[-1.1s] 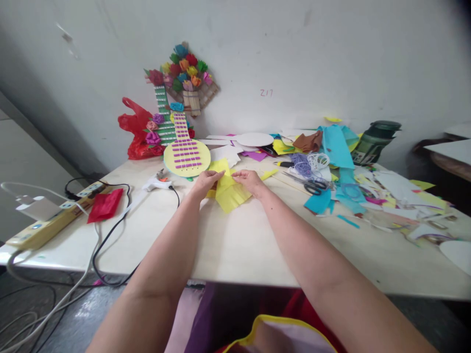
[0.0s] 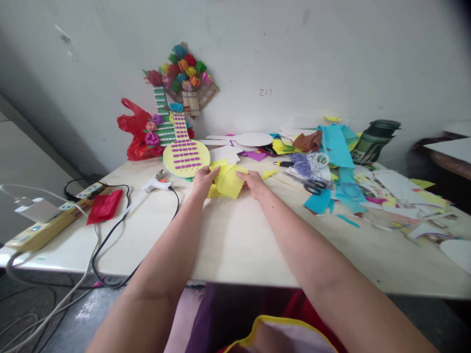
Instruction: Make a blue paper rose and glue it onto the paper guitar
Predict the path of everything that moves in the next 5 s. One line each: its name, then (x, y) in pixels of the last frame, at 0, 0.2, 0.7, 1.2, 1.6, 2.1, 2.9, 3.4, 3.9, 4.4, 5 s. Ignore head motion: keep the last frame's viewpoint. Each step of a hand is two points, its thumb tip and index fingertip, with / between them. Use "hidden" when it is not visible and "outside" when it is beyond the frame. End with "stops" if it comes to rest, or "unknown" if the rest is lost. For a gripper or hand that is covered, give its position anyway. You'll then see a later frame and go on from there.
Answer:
creased yellow origami paper: (230, 181) (231, 181) (232, 184) (234, 188) (234, 187) (234, 188) (235, 191) (234, 192) (233, 191) (237, 192) (237, 193)
left hand: (221, 168)/(215, 174) (223, 170)/(219, 173) (224, 174)/(220, 177) (229, 178)/(224, 183) (230, 177)/(226, 186) (229, 176)/(226, 186) (230, 181)/(223, 188) (231, 181)/(223, 187) (229, 180)/(221, 186) (233, 182)/(230, 184) (232, 183)/(227, 186)
right hand: (236, 172)/(236, 174) (236, 174)/(236, 173) (236, 176)/(236, 169) (235, 176)/(231, 172) (235, 174)/(244, 181) (235, 175)/(240, 181) (236, 177)/(230, 174) (235, 178)/(230, 176) (232, 177)/(233, 176) stops

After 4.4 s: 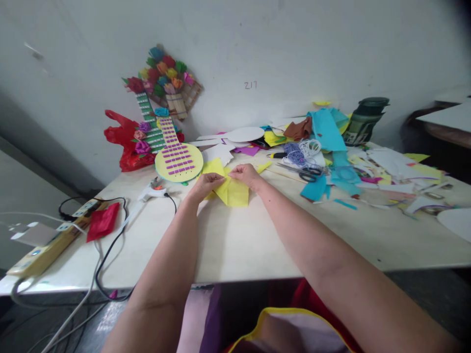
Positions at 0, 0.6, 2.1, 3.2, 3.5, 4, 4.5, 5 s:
creased yellow origami paper: (232, 190) (232, 191) (226, 181) stops
left hand: (226, 181)/(225, 183) (225, 182)/(221, 186) (217, 171)/(216, 177) (216, 171)/(215, 175) (215, 171)/(214, 175) (215, 172)/(213, 175) (218, 173)/(214, 180) (219, 173)/(215, 179)

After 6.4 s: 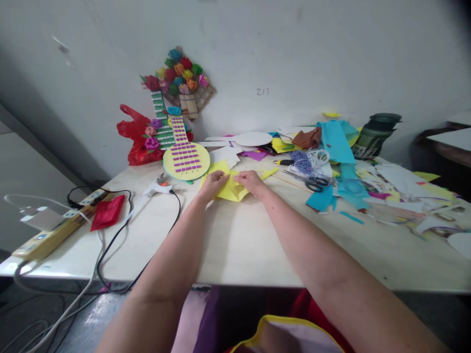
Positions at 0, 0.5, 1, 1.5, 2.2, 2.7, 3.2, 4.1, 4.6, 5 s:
creased yellow origami paper: (232, 187) (231, 186) (230, 184) (229, 182) (227, 176) (228, 180) (229, 175) (230, 181) stops
left hand: (231, 177)/(226, 181) (227, 173)/(221, 181) (223, 170)/(220, 178) (222, 169)/(219, 177) (212, 165)/(213, 173) (223, 170)/(219, 178) (221, 167)/(218, 174) (222, 169)/(220, 178) (224, 173)/(222, 178) (224, 174)/(222, 178)
right hand: (232, 178)/(237, 183) (232, 177)/(240, 183) (233, 177)/(235, 181) (233, 176)/(234, 178) (227, 173)/(229, 176) (228, 180)/(232, 181) (228, 177)/(232, 179) (233, 174)/(236, 177) (236, 173)/(235, 176) (238, 174)/(233, 170)

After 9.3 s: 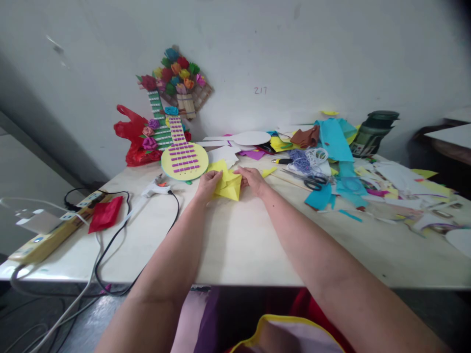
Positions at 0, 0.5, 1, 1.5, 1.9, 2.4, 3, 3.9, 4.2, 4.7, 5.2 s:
left hand: (223, 172)/(219, 179) (223, 171)/(221, 178) (226, 174)/(219, 182) (227, 175)/(222, 181) (228, 178)/(225, 181) (228, 176)/(221, 185) (223, 180)/(227, 175) (226, 178)/(228, 175) (227, 179)/(229, 177) (227, 176)/(228, 179) (226, 174)/(221, 181)
right hand: (236, 167)/(233, 174) (234, 174)/(237, 179) (234, 176)/(237, 181) (232, 177)/(237, 182) (231, 178)/(236, 183) (231, 177)/(235, 182) (233, 177)/(238, 181) (231, 178)/(234, 181) stops

